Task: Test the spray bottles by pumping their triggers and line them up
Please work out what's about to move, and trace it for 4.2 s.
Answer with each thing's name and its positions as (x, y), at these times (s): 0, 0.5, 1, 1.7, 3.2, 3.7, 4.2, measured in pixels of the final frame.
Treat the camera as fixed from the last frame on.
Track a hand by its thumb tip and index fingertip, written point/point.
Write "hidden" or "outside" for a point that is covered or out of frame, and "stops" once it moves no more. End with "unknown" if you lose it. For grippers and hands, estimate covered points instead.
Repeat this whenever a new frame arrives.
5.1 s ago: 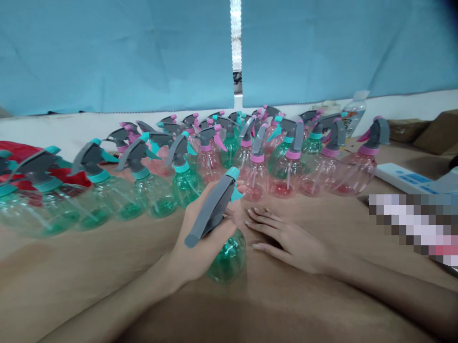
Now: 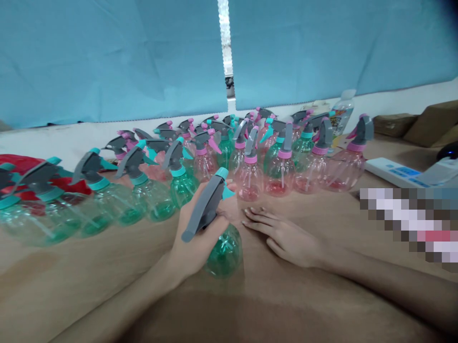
left hand: (224, 211)/(226, 196) (223, 213)/(227, 203) (222, 212)/(227, 199) (223, 212)/(227, 197) (226, 213)/(230, 191) (226, 216)/(229, 206) unknown

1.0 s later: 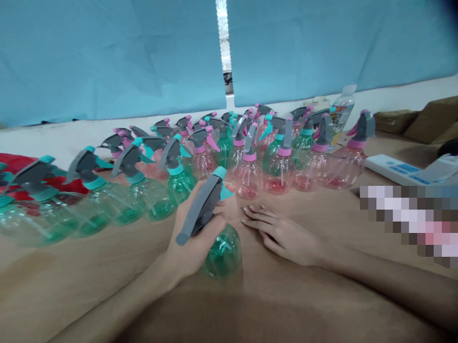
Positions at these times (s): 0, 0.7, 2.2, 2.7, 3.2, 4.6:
left hand: (220, 211)/(225, 198) (221, 211)/(225, 195) (224, 212)/(228, 189) (224, 215)/(228, 205) unknown

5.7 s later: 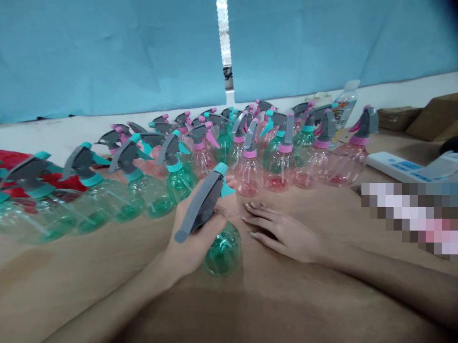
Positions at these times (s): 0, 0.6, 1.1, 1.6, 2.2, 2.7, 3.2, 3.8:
green spray bottle with grey and teal trigger: hidden (216, 229) (217, 225) (217, 224) (215, 226) (209, 200) (213, 179) (212, 169)

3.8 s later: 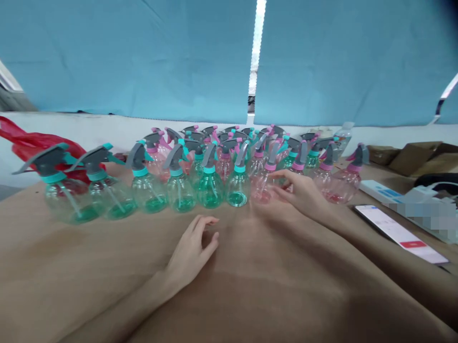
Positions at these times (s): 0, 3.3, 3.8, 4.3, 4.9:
pink spray bottle with grey and pink trigger: (266, 176) (254, 214) (255, 219) (256, 216) (256, 215)
left hand: (213, 233)/(217, 226) (276, 199)/(276, 174) (276, 199)/(277, 193) (279, 195)/(279, 182) (282, 193)/(280, 176)
right hand: (274, 187)/(270, 179) (276, 241)/(268, 214) (275, 240)/(268, 214) (275, 235)/(268, 215) (276, 233)/(269, 215)

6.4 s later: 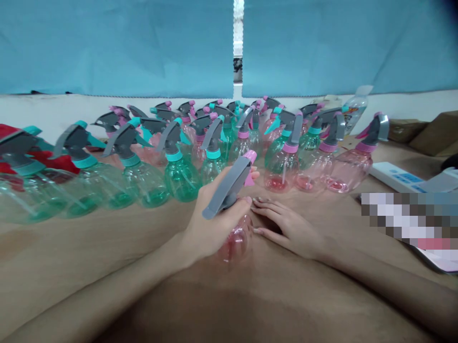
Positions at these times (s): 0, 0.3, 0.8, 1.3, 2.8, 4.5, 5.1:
left hand: (247, 197)/(256, 179) (244, 201)/(255, 175) (243, 200)/(252, 195) unknown

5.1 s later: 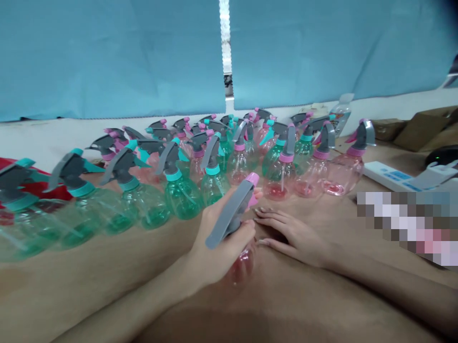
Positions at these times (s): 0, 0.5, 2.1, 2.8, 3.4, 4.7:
left hand: (249, 222)/(256, 210) (250, 217)/(257, 201) (252, 216)/(256, 204) (246, 214)/(253, 199) (247, 213)/(249, 207) (246, 213)/(245, 212)

